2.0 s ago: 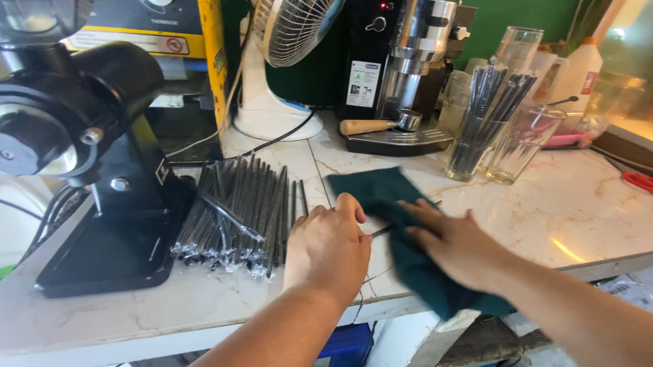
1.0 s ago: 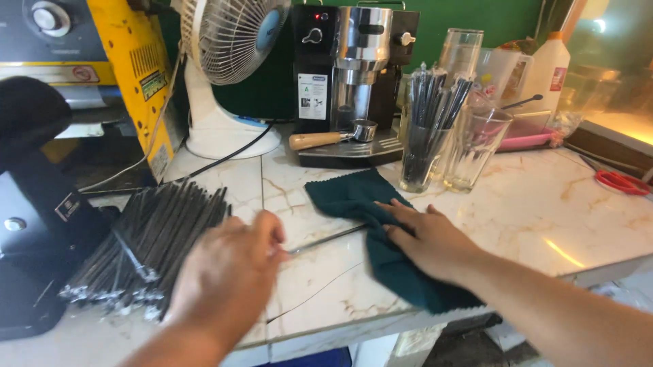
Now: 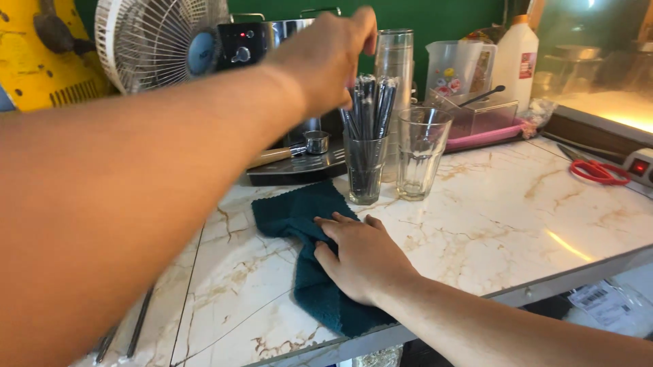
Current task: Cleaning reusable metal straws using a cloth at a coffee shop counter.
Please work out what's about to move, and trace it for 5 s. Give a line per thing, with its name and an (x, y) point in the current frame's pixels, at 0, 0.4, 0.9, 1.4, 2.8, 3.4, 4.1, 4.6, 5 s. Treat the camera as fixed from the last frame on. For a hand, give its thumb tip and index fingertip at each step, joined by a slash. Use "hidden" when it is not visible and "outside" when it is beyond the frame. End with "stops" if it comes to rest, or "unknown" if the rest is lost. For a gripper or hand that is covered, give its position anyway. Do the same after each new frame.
dark green cloth: (314, 253) (315, 246) (316, 246) (307, 242) (254, 314) (300, 244) (310, 238) (251, 306) (314, 236)
dark metal straw: (140, 321) (176, 298) (219, 271) (250, 283) (284, 245) (247, 283) (252, 277) (287, 240) (259, 273)
left hand: (348, 101)/(367, 50) (232, 234)/(210, 223) (206, 312)/(199, 302) (227, 311)/(220, 306) (230, 309)/(223, 308) (233, 304)/(225, 307) (234, 304)/(227, 309) (233, 303)/(221, 309) (234, 301)/(227, 304)
right hand: (320, 249)/(320, 223) (322, 242)/(322, 217) (317, 229)/(314, 204) (316, 242)/(307, 216) (266, 309)/(243, 273) (305, 245)/(299, 215) (315, 239)/(307, 207) (263, 309)/(246, 262) (321, 239)/(311, 208)

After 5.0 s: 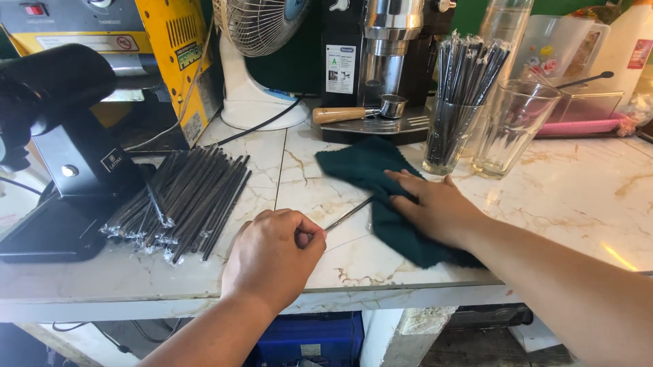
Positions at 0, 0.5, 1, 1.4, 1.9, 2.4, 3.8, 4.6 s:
dark green cloth: (386, 199) (391, 193) (393, 194) (394, 194) (388, 192) (390, 185) (370, 199) (378, 191)
dark metal straw: (349, 214) (290, 136) (412, 58) (432, 50) (463, 80) hidden hidden hidden
dark metal straw: hidden hidden hidden hidden hidden hidden (343, 219) (315, 234)
left hand: (320, 237)/(311, 239) (244, 165)/(237, 168) outside (415, 10)/(423, 17) (449, 39)/(462, 47) (317, 160)/(304, 147) (334, 230)/(329, 222) (281, 229)/(273, 223)
right hand: (394, 202)/(386, 172) (398, 192)/(398, 165) (401, 192)/(401, 170) (403, 192)/(403, 170) (399, 192)/(400, 171) (399, 190)/(401, 166) (390, 211)/(378, 184) (394, 200)/(387, 177)

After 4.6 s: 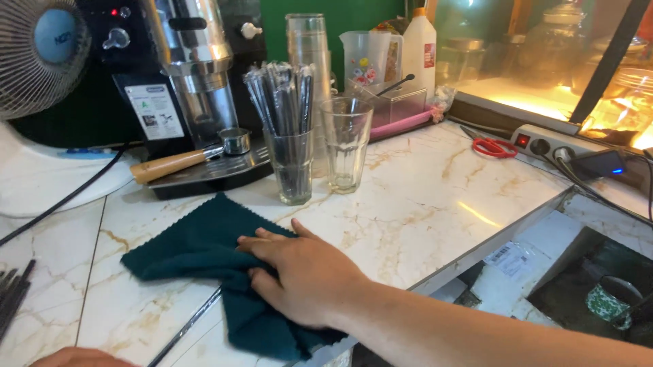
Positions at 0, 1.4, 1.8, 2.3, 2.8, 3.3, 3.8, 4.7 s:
dark green cloth: (233, 270) (142, 344) (217, 285) (222, 293) (156, 357) (224, 278) (162, 346) (165, 360)
dark metal straw: (188, 326) (246, 262) (180, 329) (181, 333) (244, 261) (180, 332) (242, 272) (246, 267)
left hand: (132, 345)/(116, 341) outside outside outside outside outside outside outside
right hand: (255, 276)/(243, 244) outside/(140, 339) (219, 317)/(201, 280) (221, 322)/(205, 286) outside/(136, 343) (227, 300)/(217, 265) outside/(153, 326) outside/(151, 337)

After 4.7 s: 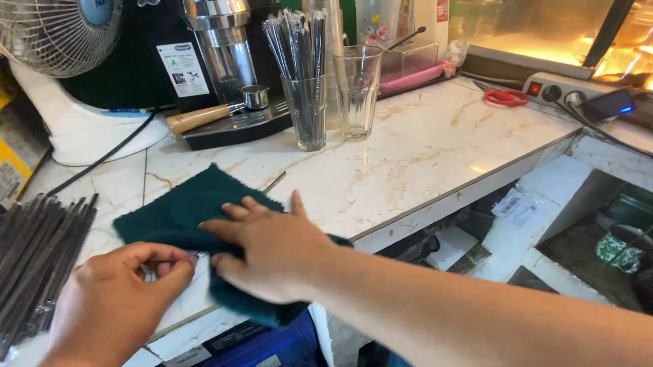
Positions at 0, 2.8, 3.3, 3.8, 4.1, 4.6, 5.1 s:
dark green cloth: (216, 234) (276, 183) (272, 182) (267, 181) (265, 184) (247, 193) (241, 195)
right hand: (217, 262)/(204, 222) (274, 199)/(270, 171) (272, 197)/(273, 169) (268, 200)/(270, 170) (267, 203)/(267, 173) (253, 210)/(257, 179) (250, 215)/(260, 181)

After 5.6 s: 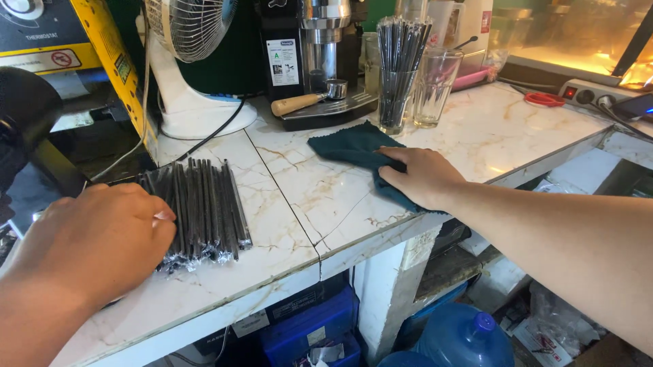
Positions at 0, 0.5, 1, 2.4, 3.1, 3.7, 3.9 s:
dark green cloth: (371, 161) (371, 159) (373, 159) (327, 178) (315, 193) (392, 159) (401, 152)
dark metal straw: hidden (140, 158) (180, 151) (335, 207) (362, 177) (349, 194) (342, 185)
left hand: (160, 225)/(161, 227) (169, 195)/(150, 198) (162, 200)/(167, 180) (328, 214)/(323, 209) (315, 218)/(313, 216) (315, 219)/(313, 226) (319, 212)/(311, 220)
right hand: (382, 172)/(380, 150) (383, 171)/(381, 151) (385, 172)/(382, 151) (342, 183)/(335, 162) (328, 203)/(324, 177) (398, 149)/(396, 143) (418, 139)/(418, 136)

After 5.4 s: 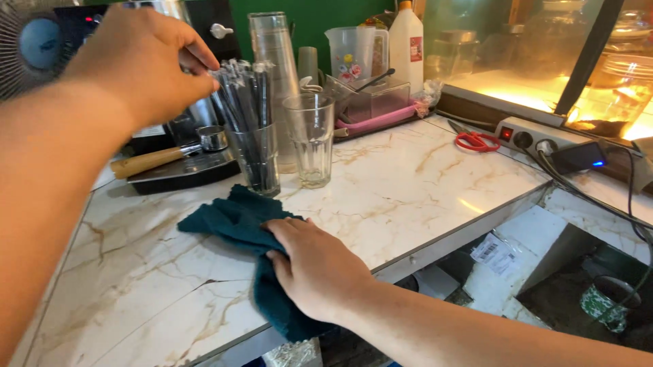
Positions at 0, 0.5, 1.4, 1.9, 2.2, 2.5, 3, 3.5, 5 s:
dark green cloth: (260, 250) (277, 247) (272, 257) (74, 342) (164, 272) (152, 277) (74, 353) outside (111, 351)
dark metal straw: hidden hidden (114, 303) (105, 302) (69, 353) (58, 362) (69, 314) (77, 305) (163, 269)
right hand: (271, 255)/(271, 228) (284, 254)/(281, 230) (266, 247)/(268, 233) (88, 366)/(93, 320) (161, 286)/(173, 253) (154, 295)/(166, 255) outside/(95, 316) outside/(76, 351) outside

